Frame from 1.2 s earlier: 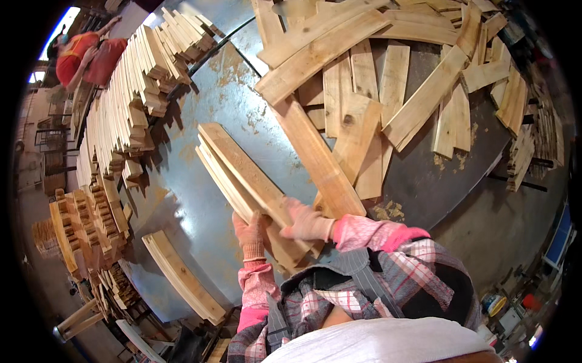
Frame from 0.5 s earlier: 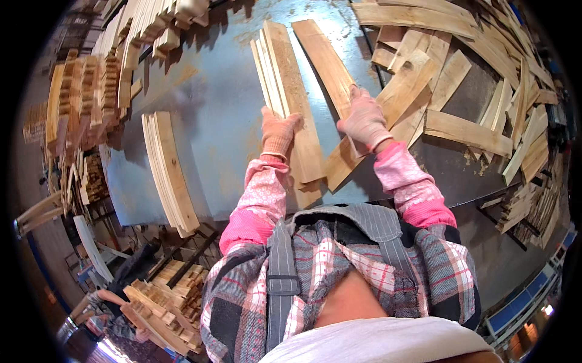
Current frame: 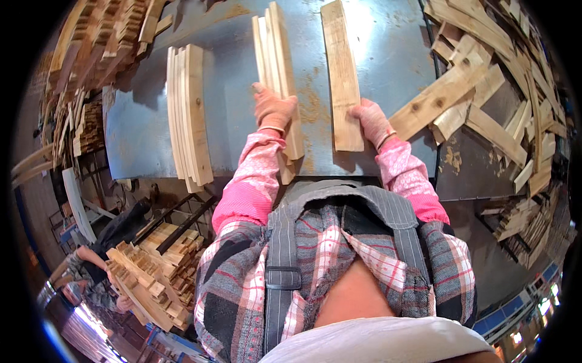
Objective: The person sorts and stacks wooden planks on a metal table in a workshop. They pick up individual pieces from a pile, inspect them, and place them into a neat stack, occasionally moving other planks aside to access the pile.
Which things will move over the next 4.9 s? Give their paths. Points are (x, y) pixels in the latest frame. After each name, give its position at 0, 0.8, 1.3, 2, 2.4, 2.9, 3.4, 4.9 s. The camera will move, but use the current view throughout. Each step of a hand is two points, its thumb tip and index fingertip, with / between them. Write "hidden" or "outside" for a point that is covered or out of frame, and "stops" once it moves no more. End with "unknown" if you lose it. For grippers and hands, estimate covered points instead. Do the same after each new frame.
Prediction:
bundle of curved wooden planks: (276, 86) (276, 94) (232, 103) (207, 116) (198, 116) hidden hidden hidden
reddish wooden plank: (342, 77) (322, 81) (305, 72) (303, 69) (311, 74) (357, 86) (511, 199) hidden
curved wooden plank: hidden (337, 80) (260, 81) hidden hidden hidden hidden hidden
wooden plank with dark knots: (436, 95) (436, 95) (436, 95) (436, 95) (436, 95) (436, 95) (436, 95) (426, 116)
curved wooden plank: hidden hidden hidden (512, 137) (512, 137) (512, 137) (512, 137) (495, 122)
left hand: (291, 101)/(248, 87) (274, 97)/(274, 97) (244, 104)/(235, 103) (213, 132)/(198, 127) (220, 117)/(208, 114) (342, 91)/(350, 81) (418, 103)/(397, 75) (432, 114)/(422, 111)
right hand: (347, 109)/(340, 106) (335, 114)/(333, 111) (275, 132)/(282, 127) (307, 124)/(330, 95) (319, 132)/(336, 102) (356, 156)/(356, 154) (481, 210)/(478, 206) (512, 164)/(516, 153)

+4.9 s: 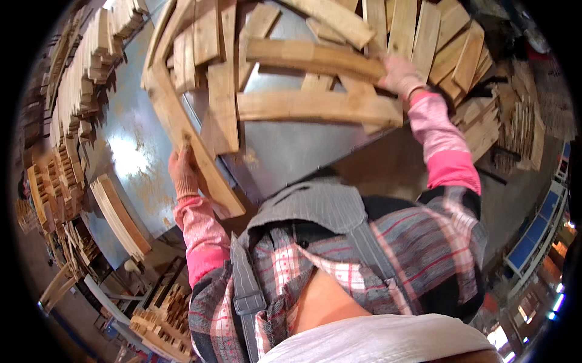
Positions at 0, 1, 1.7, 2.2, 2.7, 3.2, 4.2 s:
wooden plank with dark knots: (189, 145) (205, 146) (204, 147) (184, 164) (188, 164) (181, 169) (174, 179)
curved wooden plank: (316, 57) (286, 35) (286, 35) (286, 35) (286, 35) (286, 35) hidden
wide pale wooden plank: (318, 107) (318, 107) (309, 108) (244, 105) (230, 111) (174, 101) (174, 101)
long pale wooden plank: (190, 15) (190, 15) (190, 15) (190, 15) (190, 15) (166, 29) (240, 84)
left hand: (186, 143)/(188, 142) (200, 140)/(206, 142) (195, 147)/(196, 142) (180, 162)/(182, 159) (186, 165)/(190, 162) (188, 171)/(186, 166) (177, 187)/(178, 182)
right hand: (384, 82)/(385, 63) (305, 88)/(300, 58) (315, 131)/(316, 92) (259, 116)/(276, 91) (259, 157)/(263, 147) outside (190, 100)/(191, 87)

